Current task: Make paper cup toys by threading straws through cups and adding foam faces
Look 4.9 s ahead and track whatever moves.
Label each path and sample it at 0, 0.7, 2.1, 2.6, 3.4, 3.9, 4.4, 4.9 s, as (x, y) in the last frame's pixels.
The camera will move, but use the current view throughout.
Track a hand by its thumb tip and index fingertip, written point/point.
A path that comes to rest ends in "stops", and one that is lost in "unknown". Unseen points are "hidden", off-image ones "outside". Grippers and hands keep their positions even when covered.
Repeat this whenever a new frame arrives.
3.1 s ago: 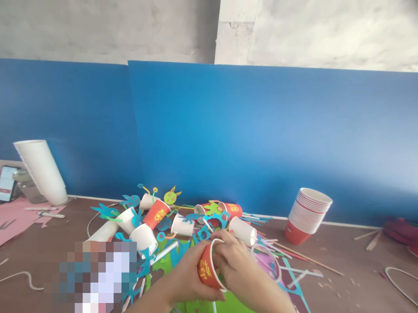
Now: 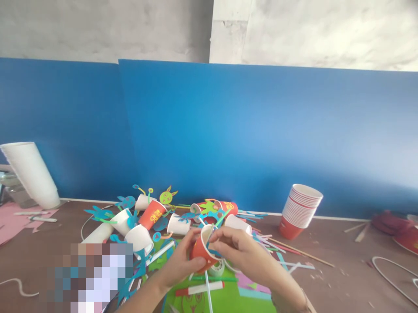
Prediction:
red paper cup with yellow print: (206, 249) (204, 256) (205, 263) (199, 233) (201, 232) (206, 243) (204, 240) (202, 238)
green bendy straw: (221, 221) hidden hidden (191, 202) (181, 208) (189, 213) (182, 221) (173, 231)
blue bendy straw: (212, 250) (213, 247) (198, 262) (203, 230) (207, 234) (221, 252) (216, 242) (230, 227)
left hand: (206, 260)/(209, 232) (210, 281)/(215, 242) (213, 286)/(222, 260) (209, 249)/(200, 223) (205, 246)/(198, 224) (214, 265)/(209, 234) unknown
right hand: (216, 249)/(209, 252) (220, 252)/(214, 264) (217, 259)/(217, 273) (207, 246)/(211, 257) (213, 246)/(213, 255) (229, 258)/(220, 267) (217, 229)/(223, 240) (231, 211)/(229, 204)

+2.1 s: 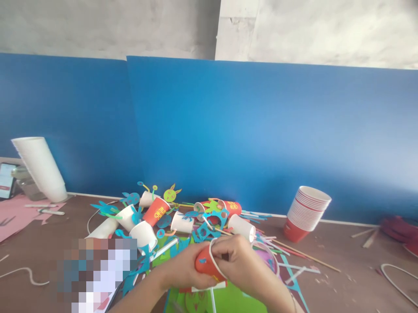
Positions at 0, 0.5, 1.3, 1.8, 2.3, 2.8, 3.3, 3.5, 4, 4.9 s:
red paper cup with yellow print: (209, 262) (203, 231) (205, 231) (210, 242) (208, 239) (207, 236) (206, 237) (208, 239) (218, 229) (211, 243)
green bendy straw: hidden (195, 201) (186, 206) (194, 211) (186, 219) (178, 228) (180, 231) (182, 230) (189, 222) (195, 213)
blue bendy straw: (203, 261) (208, 229) (211, 233) (225, 251) (221, 242) (235, 227) (229, 214) (227, 213) (236, 206) (225, 211)
left hand: (218, 285)/(227, 260) (213, 248)/(205, 221) (209, 245)/(202, 222) (218, 264)/(214, 233) unknown
right hand: (222, 258)/(222, 272) (212, 245)/(216, 256) (218, 245)/(218, 254) (234, 258)/(225, 267) (222, 229)/(228, 240) (236, 211)/(235, 204) (221, 213)/(223, 228) (222, 215)/(229, 230) (214, 223)/(216, 216) (221, 218)/(211, 216)

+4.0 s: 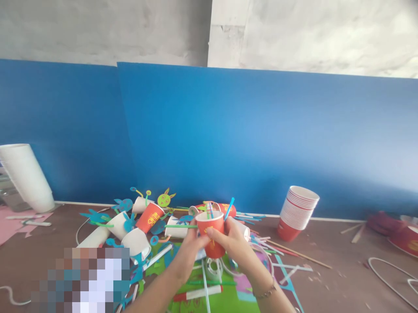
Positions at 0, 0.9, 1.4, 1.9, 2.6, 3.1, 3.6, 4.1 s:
red paper cup with yellow print: (212, 233) (205, 247) (203, 279) (207, 274) (209, 255) (209, 258) (194, 230) (192, 230)
green bendy straw: (183, 227) (188, 218) (202, 233) (198, 228) (188, 221) (196, 221) (165, 214) (165, 217)
blue bendy straw: (229, 209) (218, 214) (208, 242) (228, 235) (219, 229) (215, 233) (210, 204) (214, 207)
left hand: (211, 231)/(211, 216) (197, 217)/(202, 215) (208, 235)/(211, 244) (211, 249)/(202, 208) (220, 255)/(215, 232) (220, 257)/(218, 237) (196, 222)/(196, 208) (199, 222)/(198, 219)
right hand: (207, 226)/(210, 219) (214, 221)/(205, 219) (206, 245)/(210, 262) (205, 238)/(207, 243) (215, 218)/(217, 225) (210, 227)/(215, 235) (206, 264)/(205, 264) (200, 264)/(196, 278)

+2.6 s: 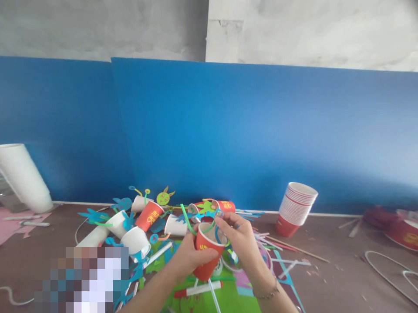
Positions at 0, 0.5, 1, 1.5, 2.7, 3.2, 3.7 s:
red paper cup with yellow print: (208, 252) (208, 255) (193, 228) (191, 228) (194, 230) stops
green bendy straw: (187, 219) (195, 218) (164, 212) (163, 215) (168, 215) (165, 213) (170, 209)
blue bendy straw: (217, 226) (214, 231) (209, 202) (213, 205) (217, 209) (219, 210) (220, 211)
left hand: (219, 252)/(214, 230) (219, 254)/(217, 234) (194, 220)/(194, 205) (197, 220)/(197, 217) (202, 225)/(200, 221) stops
right hand: (214, 216)/(216, 222) (209, 224)/(214, 232) (205, 261)/(204, 261) (199, 261)/(195, 275) (202, 269)/(198, 276) (203, 268)/(198, 275) (202, 274)/(201, 283)

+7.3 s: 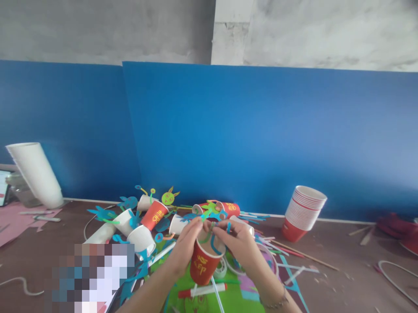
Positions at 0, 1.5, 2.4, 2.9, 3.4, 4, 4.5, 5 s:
red paper cup with yellow print: (206, 258) (183, 251) (182, 259) stops
blue bendy straw: (222, 235) (199, 231) hidden hidden hidden hidden hidden hidden
round green foam face: (197, 303) (191, 308) (201, 236) (199, 236) (203, 241) (202, 242) (196, 238) (199, 242)
thin white tape roll: (266, 261) (266, 261) (266, 261) (266, 261) (256, 249) (220, 242) (220, 243) (220, 237)
right hand: (212, 226)/(213, 230) outside/(200, 311) (218, 236)/(212, 237) (249, 265)/(249, 275) (255, 257)/(258, 263) (219, 243)/(216, 248) (225, 255)/(222, 259) (223, 248)/(221, 261)

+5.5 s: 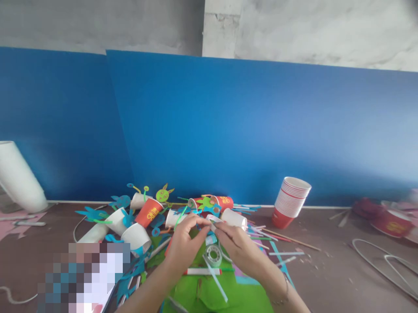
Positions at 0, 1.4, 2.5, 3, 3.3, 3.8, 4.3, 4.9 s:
round green foam face: (195, 233) (192, 233) (175, 227) (184, 237) (192, 249) (196, 252) stops
thin white tape roll: (218, 233) (218, 235) (232, 248) (237, 254) (232, 250) (220, 237) (215, 232) (219, 231)
left hand: (208, 226)/(211, 227) (204, 224)/(205, 232) (189, 210)/(189, 212) (200, 222)/(199, 224) (207, 236)/(205, 234) (215, 236)/(209, 234) (212, 240)/(209, 225) (210, 238)/(208, 231)

